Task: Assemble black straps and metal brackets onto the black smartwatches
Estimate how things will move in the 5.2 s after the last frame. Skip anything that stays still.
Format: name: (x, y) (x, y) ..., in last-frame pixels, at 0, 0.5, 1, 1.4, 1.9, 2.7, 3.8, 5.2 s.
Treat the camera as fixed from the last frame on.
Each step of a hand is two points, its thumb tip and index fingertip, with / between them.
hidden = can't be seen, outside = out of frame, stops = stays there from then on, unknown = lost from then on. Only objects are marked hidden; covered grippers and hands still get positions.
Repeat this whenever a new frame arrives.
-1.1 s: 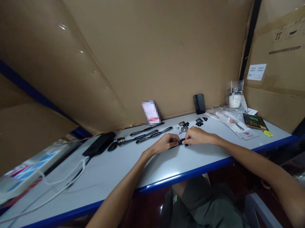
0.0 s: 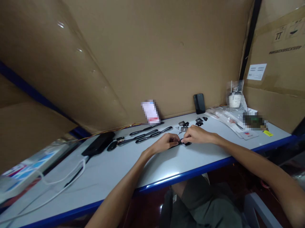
small silver thumb screw: hidden hidden (186, 141) (186, 142) (186, 142) (186, 139) (185, 142) (180, 143)
left hand: (180, 144)/(179, 145) (179, 144)/(178, 145) (180, 143)/(179, 145) (179, 143)/(179, 145) (186, 147)/(178, 144) (185, 141)/(177, 144) (185, 146)/(176, 146) (179, 143)/(174, 148)
right hand: (183, 140)/(187, 144) (183, 138)/(187, 142) (193, 142)/(191, 139) (192, 142)/(194, 140) (190, 145)/(193, 141) (191, 142)/(192, 139) (191, 141)/(184, 136) (183, 138)/(183, 139)

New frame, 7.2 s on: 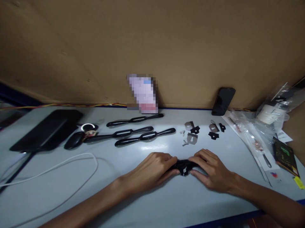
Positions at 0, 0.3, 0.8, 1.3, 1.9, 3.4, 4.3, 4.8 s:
left hand: (179, 169)/(171, 170) (178, 169)/(171, 171) (185, 176)/(173, 170) (183, 176)/(172, 170) (186, 177)/(170, 173) (179, 174)/(169, 172) (179, 169)/(169, 170) (180, 169)/(168, 171)
right hand: (191, 171)/(188, 161) (188, 176)/(187, 161) (189, 174)/(187, 165) (194, 169)/(185, 158) (195, 168)/(185, 161) (192, 170)/(187, 162) (192, 167)/(191, 164) (187, 178)/(191, 166)

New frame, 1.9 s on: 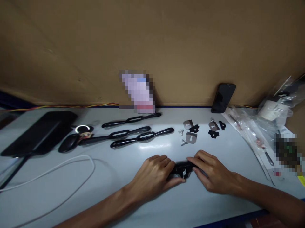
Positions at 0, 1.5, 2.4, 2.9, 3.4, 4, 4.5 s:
left hand: (186, 178)/(169, 174) (178, 175)/(168, 173) (178, 170)/(168, 171) (179, 170)/(168, 172) (183, 181)/(168, 171) (183, 176)/(169, 169) (183, 175)/(168, 170)
right hand: (195, 168)/(185, 162) (191, 170)/(186, 162) (192, 167)/(190, 164) (186, 179)/(190, 166) (185, 177)/(190, 166) (186, 174)/(188, 166) (189, 171)/(186, 162)

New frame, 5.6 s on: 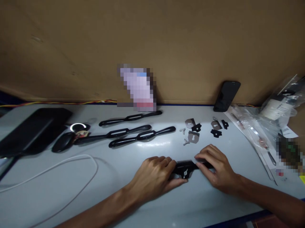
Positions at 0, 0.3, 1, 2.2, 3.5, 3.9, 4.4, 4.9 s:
right hand: (198, 162)/(194, 163) (193, 170)/(191, 166) (194, 170)/(191, 167) (188, 178)/(189, 164) (188, 179)/(188, 163) (189, 177)/(187, 160) (185, 176)/(189, 176) (197, 161)/(196, 170)

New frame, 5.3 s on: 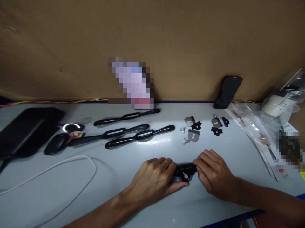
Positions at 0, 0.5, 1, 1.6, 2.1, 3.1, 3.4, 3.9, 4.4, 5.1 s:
right hand: (200, 165)/(193, 169) (193, 173)/(194, 169) (193, 173)/(192, 168) (192, 172)/(192, 168) (193, 173)/(192, 167) (183, 178)/(188, 176) (185, 178)/(189, 175) (191, 175)/(196, 170) (191, 173)/(198, 174) (193, 176)/(199, 173)

